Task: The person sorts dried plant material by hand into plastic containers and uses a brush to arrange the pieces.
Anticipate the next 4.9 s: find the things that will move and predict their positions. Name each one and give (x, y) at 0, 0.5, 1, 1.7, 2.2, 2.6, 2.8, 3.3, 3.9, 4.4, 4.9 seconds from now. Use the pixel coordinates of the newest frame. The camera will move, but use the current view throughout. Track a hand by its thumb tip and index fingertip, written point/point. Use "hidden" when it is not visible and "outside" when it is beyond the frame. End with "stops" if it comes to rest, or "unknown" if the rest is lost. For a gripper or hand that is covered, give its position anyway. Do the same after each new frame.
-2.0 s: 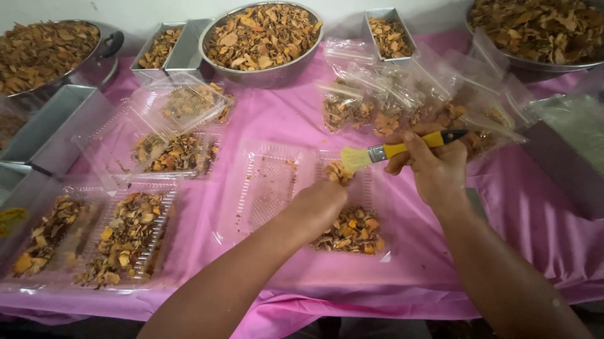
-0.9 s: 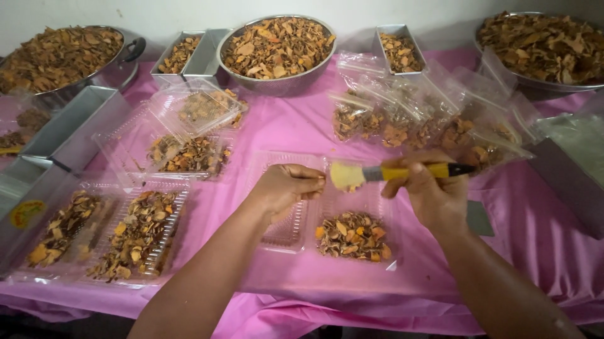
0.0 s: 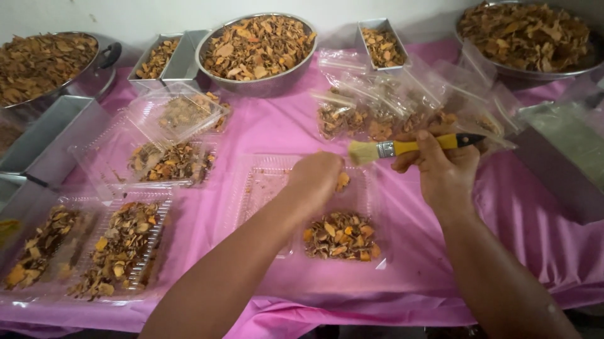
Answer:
yellow-handled paintbrush: (413, 147) (410, 150) (408, 149) (395, 170) (379, 173) (377, 171) (389, 165) (384, 165) (396, 161) (384, 181) (393, 178)
pinch of dried plant pieces: hidden hidden hidden (321, 198) (314, 188) (316, 189) (315, 184) (317, 185) (320, 189) (321, 198) (326, 196)
left hand: (341, 186)/(346, 191) (356, 227)/(362, 255) (373, 207)/(366, 230) (324, 199)/(325, 173) (312, 183)/(306, 169) (317, 180)/(307, 168) (309, 175)/(301, 165) (313, 175)/(305, 164) (318, 181)/(312, 166) (319, 195)/(318, 173) (323, 198)/(320, 174)
right hand: (421, 134)/(425, 131) (413, 137)/(408, 147) (414, 136)/(419, 138) (408, 157)/(408, 160) (383, 159)/(379, 161) (383, 156)/(384, 153) (400, 152)/(400, 150) (394, 154)/(400, 153) (408, 147)/(410, 151) (384, 166)/(371, 167) (398, 166)/(390, 169)

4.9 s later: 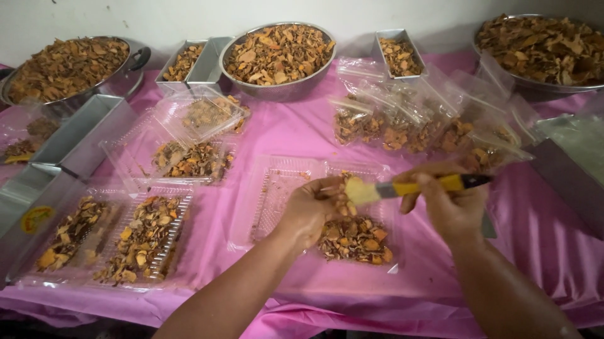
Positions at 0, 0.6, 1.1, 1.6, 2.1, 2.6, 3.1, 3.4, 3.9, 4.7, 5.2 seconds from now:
yellow-handled paintbrush: (413, 187) (407, 194) (410, 181) (409, 180) (401, 180) (408, 190) (441, 190) (489, 202) (490, 208) (482, 209) (479, 210)
pinch of dried plant pieces: (344, 202) (341, 207) (339, 199) (336, 191) (336, 197) (337, 188) (336, 172) (353, 168) hidden hidden hidden
left hand: (342, 204)/(339, 181) (346, 216)/(343, 189) (339, 198)/(328, 174) (335, 187)/(324, 167) (338, 198)/(334, 171) (331, 188)/(324, 168) (339, 174)/(333, 158) (353, 162)/(363, 155) (366, 165)/(376, 171) (362, 232)/(357, 244) (358, 228)/(361, 250)
right hand: (419, 175)/(410, 179) (408, 174)/(396, 183) (420, 165)/(411, 170) (422, 166)/(417, 168) (396, 170)/(387, 194) (417, 181)/(411, 183) (454, 177)/(438, 194) (506, 195)/(498, 206) (505, 201)/(494, 210) (497, 203)/(491, 205) (494, 203)/(487, 205)

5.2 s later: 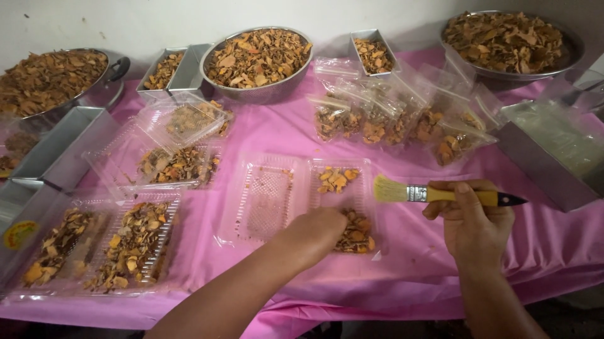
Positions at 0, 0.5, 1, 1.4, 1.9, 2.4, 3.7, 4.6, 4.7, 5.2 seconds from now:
yellow-handled paintbrush: (445, 195) (442, 203) (404, 215) (409, 204) (390, 210) (404, 195) (448, 208) (444, 206) stops
pinch of dried plant pieces: hidden hidden (334, 208) (329, 206) (321, 208) (327, 206) hidden hidden hidden hidden
left hand: (335, 221)/(340, 241) (323, 220)/(338, 216) (337, 219)/(343, 208) (338, 227)/(339, 202) (328, 227)/(337, 192) (330, 215)/(329, 197) (347, 212)/(349, 230) (350, 224)/(344, 240) (349, 213)/(347, 239) (337, 220)/(349, 205)
right hand: (459, 187)/(453, 189) (453, 195)/(447, 194) (408, 207)/(405, 206) (423, 195)/(413, 195) (392, 200)/(383, 202) (418, 183)/(415, 192) (463, 200)/(458, 201) (460, 198)/(455, 200) stops

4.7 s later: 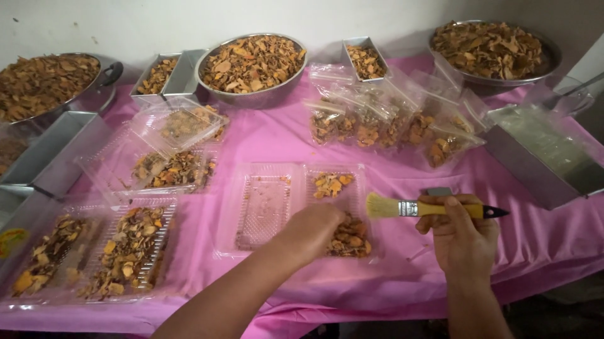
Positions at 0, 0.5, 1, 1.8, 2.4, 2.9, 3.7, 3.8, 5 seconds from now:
yellow-handled paintbrush: (435, 209) (433, 210) (405, 224) (406, 213) (395, 215) (402, 195) (401, 201) (413, 198) (435, 208)
pinch of dried plant pieces: hidden (332, 213) (330, 221) (327, 210) (328, 197) (328, 197) (331, 203) (329, 202) hidden
left hand: (342, 218)/(341, 244) (331, 225)/(343, 210) (336, 222)/(340, 215) (331, 209)/(332, 195) (326, 192)/(322, 181) (323, 194)/(321, 186) (331, 213)/(342, 211) (327, 210)/(343, 209) (332, 200)/(333, 219)
right hand: (449, 202)/(443, 205) (446, 203)/(442, 206) (410, 216)/(400, 214) (415, 206)/(411, 205) (407, 206)/(407, 204) (418, 189)/(417, 190) (411, 193)/(409, 195) (421, 192)/(420, 194) (443, 199)/(432, 203)

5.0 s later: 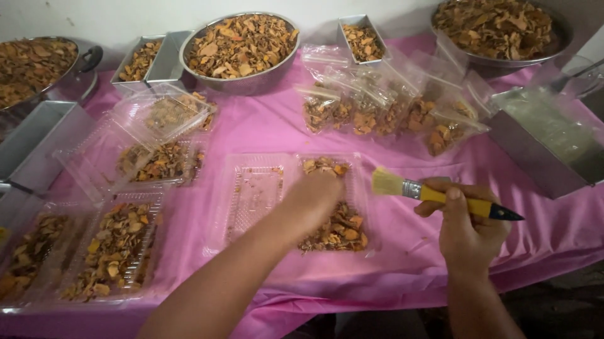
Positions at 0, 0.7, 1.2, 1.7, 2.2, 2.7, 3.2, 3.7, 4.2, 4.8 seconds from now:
yellow-handled paintbrush: (442, 196) (437, 200) (412, 218) (404, 218) (406, 210) (419, 197) (400, 191) (460, 192) (458, 197) (449, 203)
pinch of dried plant pieces: hidden hidden (334, 196) (331, 193) (332, 186) (330, 184) (328, 190) (343, 169) hidden hidden
left hand: (333, 189)/(334, 210) (322, 216)/(328, 224) (338, 211)/(348, 185) (333, 195)/(337, 179) (330, 184)/(330, 175) (332, 183)/(330, 173) (337, 203)/(333, 172) (351, 170)/(361, 168) (352, 181)/(351, 203) (346, 228)/(336, 239)
right hand: (451, 187)/(438, 191) (445, 192)/(438, 192) (423, 210)/(410, 221) (413, 215)/(404, 213) (418, 203)/(402, 205) (429, 190)/(413, 188) (413, 184)/(411, 188) (474, 185)/(470, 185) (470, 190)/(457, 192) (460, 197)/(453, 194)

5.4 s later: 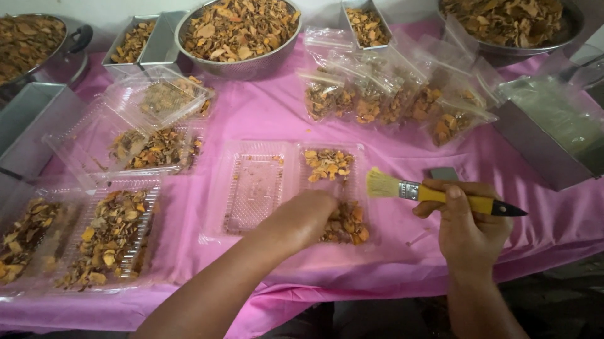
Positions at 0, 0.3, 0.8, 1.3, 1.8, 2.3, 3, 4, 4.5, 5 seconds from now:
yellow-handled paintbrush: (441, 196) (438, 197) (429, 206) (406, 213) (406, 207) (422, 193) (430, 202) (441, 202) (420, 197) (393, 196)
pinch of dried plant pieces: hidden hidden (335, 199) (326, 197) (329, 192) (326, 177) (322, 160) hidden hidden hidden
pinch of dried plant pieces: hidden hidden hidden hidden hidden hidden hidden hidden (337, 194) (323, 193)
left hand: (328, 199)/(338, 214) (324, 215)/(325, 228) (325, 204)/(342, 195) (328, 212)/(339, 186) (333, 211)/(339, 182) (327, 196)/(329, 165) (316, 147)/(325, 159) (338, 225)/(342, 230) (340, 201)/(346, 195) (325, 189)/(328, 182)
right hand: (449, 189)/(438, 186) (445, 191)/(437, 187) (444, 202)/(431, 205) (417, 211)/(405, 209) (416, 201)/(406, 198) (445, 192)/(433, 193) (440, 198)/(433, 194) (451, 197)/(442, 193) (431, 194)/(419, 189) (404, 194)/(398, 192)

